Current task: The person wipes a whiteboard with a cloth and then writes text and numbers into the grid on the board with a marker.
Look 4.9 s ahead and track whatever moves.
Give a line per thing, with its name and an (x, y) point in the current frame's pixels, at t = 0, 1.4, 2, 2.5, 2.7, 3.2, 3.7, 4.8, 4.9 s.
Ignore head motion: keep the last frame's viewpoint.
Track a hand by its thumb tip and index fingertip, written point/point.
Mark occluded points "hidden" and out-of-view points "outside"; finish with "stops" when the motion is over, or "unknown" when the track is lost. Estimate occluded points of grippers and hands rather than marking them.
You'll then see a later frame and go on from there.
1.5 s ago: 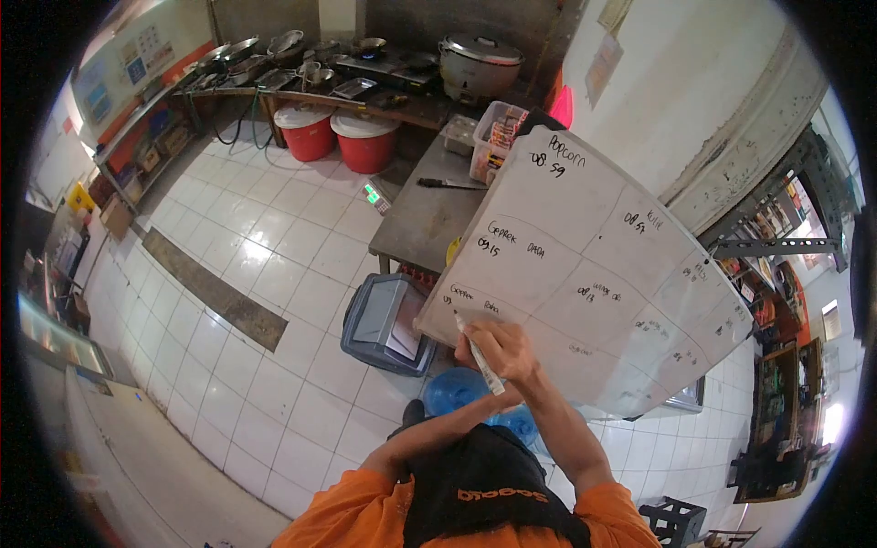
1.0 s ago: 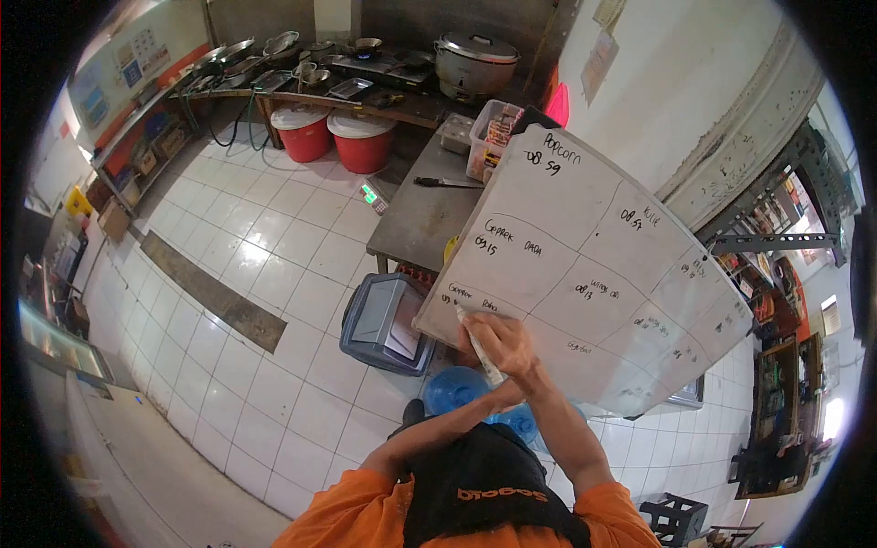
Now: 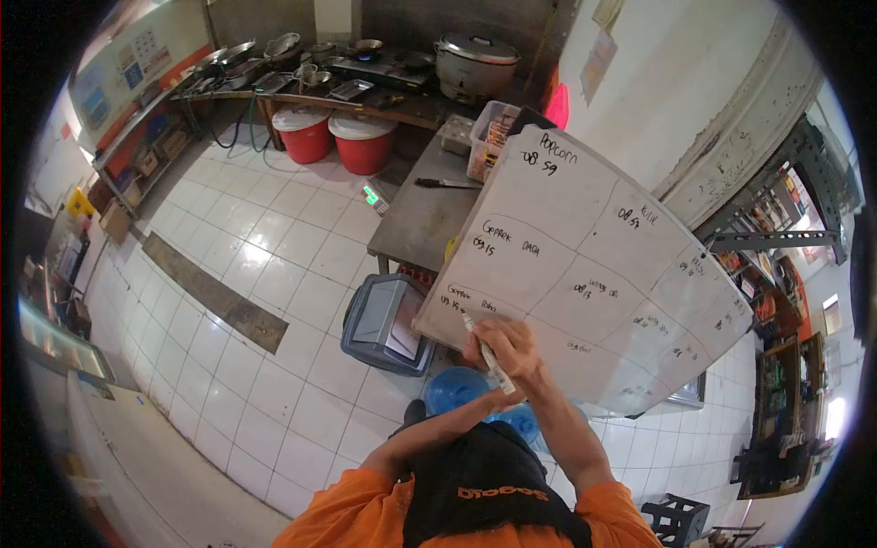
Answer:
white marker pen: (489, 355) (496, 358) (498, 357) (500, 355) (556, 329) (587, 245) (643, 362) (639, 350) (651, 352)
right hand: (476, 333)/(483, 329) (481, 341)/(488, 333) (485, 336)/(491, 329) (488, 334)/(491, 331) (542, 299)/(553, 294) (572, 212)/(583, 206) (641, 351)/(604, 317) (650, 357)/(632, 365) (662, 360)/(629, 363)

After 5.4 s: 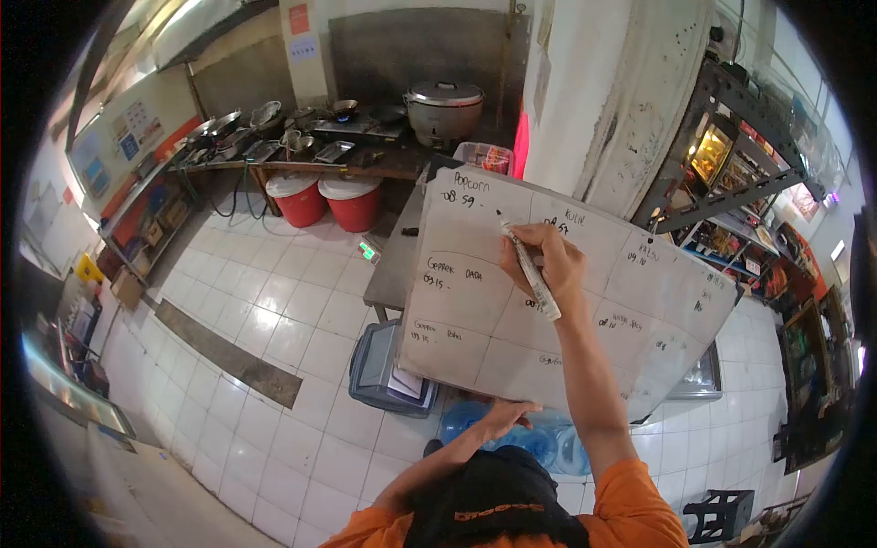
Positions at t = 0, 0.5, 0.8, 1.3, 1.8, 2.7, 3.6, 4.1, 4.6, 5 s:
white marker pen: (529, 269) (528, 264) (528, 265) (537, 265) (537, 265) (588, 289) (605, 286) (620, 291) (620, 291) (627, 295)
right hand: (508, 239)/(517, 228) (505, 237)/(512, 230) (507, 238)/(514, 232) (517, 235)/(526, 233) (516, 234)/(526, 234) (569, 258)/(582, 247) (590, 252)/(598, 256) (606, 257)/(612, 262) (606, 257)/(611, 264) (617, 259)/(621, 269)

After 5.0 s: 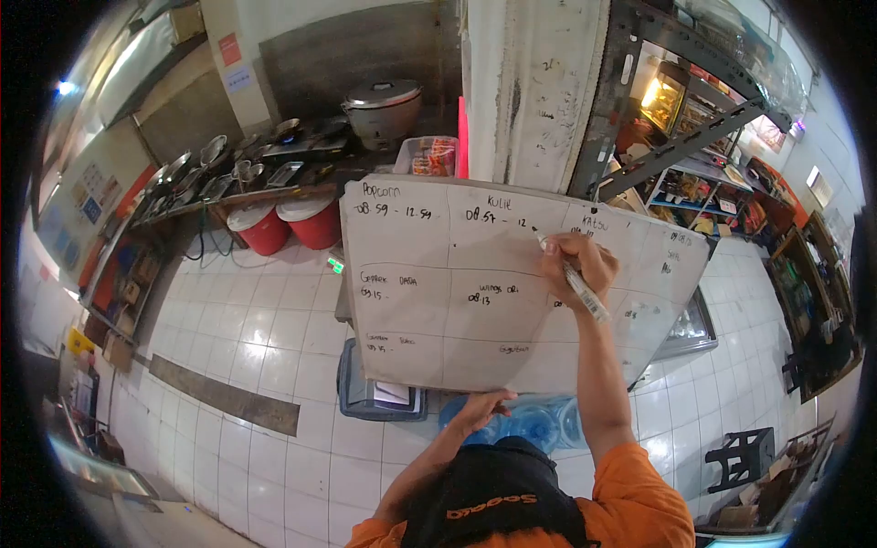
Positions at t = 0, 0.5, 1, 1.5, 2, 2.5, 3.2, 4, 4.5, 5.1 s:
white marker pen: (573, 277) (571, 276) (574, 275) (585, 287) (635, 288) (648, 290) (667, 325) (671, 327) (680, 327) (643, 280)
right hand: (555, 239)/(561, 250) (549, 240)/(559, 248) (556, 237)/(563, 250) (566, 245)/(573, 255) (617, 251)/(625, 256) (638, 250)/(639, 251) (706, 343)/(663, 285) (673, 334)/(667, 280) (680, 323)/(667, 308) (620, 250)/(632, 249)

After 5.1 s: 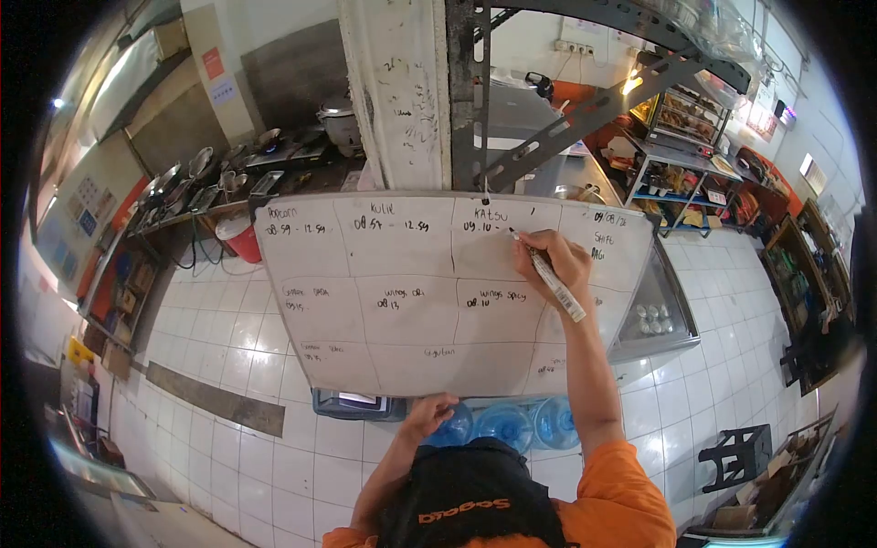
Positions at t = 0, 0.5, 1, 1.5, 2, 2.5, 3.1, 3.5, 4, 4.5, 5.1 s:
white marker pen: (548, 277) (553, 278) (561, 274) (568, 275) (516, 362) (525, 350) (539, 354) (556, 364) (562, 357) (549, 359) (538, 354)
right hand: (520, 244)/(530, 243) (526, 243)/(533, 249) (531, 241)/(545, 248) (538, 241)/(549, 249) (493, 342)/(496, 329) (507, 329)/(509, 320) (519, 325)/(524, 323) (530, 353)/(521, 334) (533, 363)/(550, 358) (529, 348)/(527, 323) (519, 327)/(524, 327)

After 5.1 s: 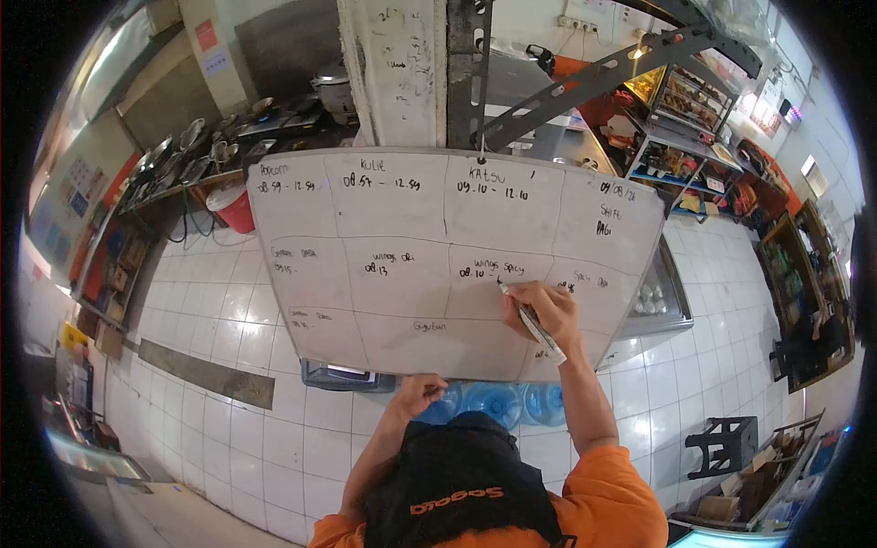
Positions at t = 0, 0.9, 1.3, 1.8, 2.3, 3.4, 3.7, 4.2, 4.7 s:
white marker pen: (533, 325) (543, 328) (545, 334) (427, 325) (442, 321) (445, 324) (445, 323) (454, 323) (463, 330)
right hand: (513, 296)/(519, 296) (525, 293)/(535, 301) (524, 297)/(529, 299) (414, 312)/(412, 298) (424, 310)/(425, 291) (426, 305)/(427, 292) (424, 306)/(429, 292) (438, 299)/(439, 295) (442, 297)/(445, 294)

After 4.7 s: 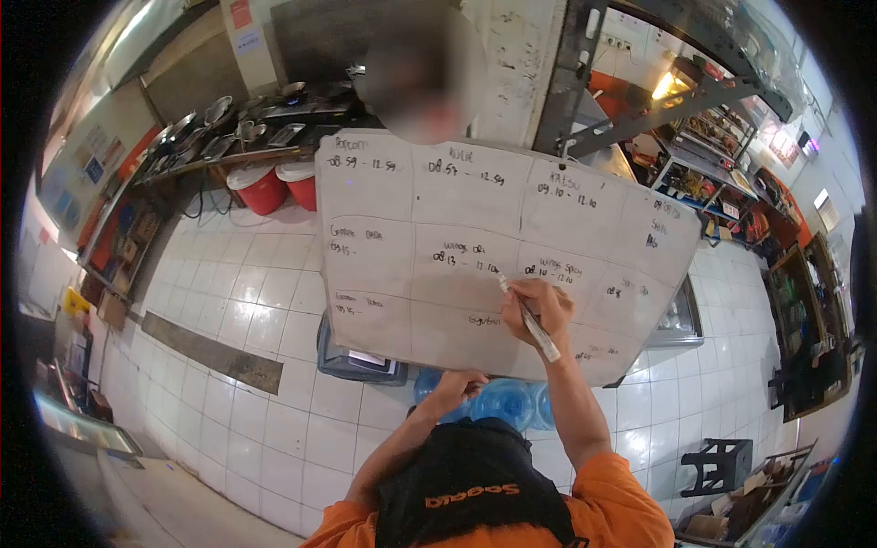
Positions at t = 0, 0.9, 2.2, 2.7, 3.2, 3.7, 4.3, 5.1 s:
white marker pen: (530, 322) (395, 317) (371, 316) (391, 294) (396, 291) (397, 296) (402, 290) (415, 310)
right hand: (512, 289)/(518, 286) (364, 308)/(368, 293) (367, 322)/(366, 332) (380, 282)/(376, 269) (385, 278)/(381, 267) (384, 280)/(378, 269) (392, 276)/(387, 266) (397, 300)/(396, 289)

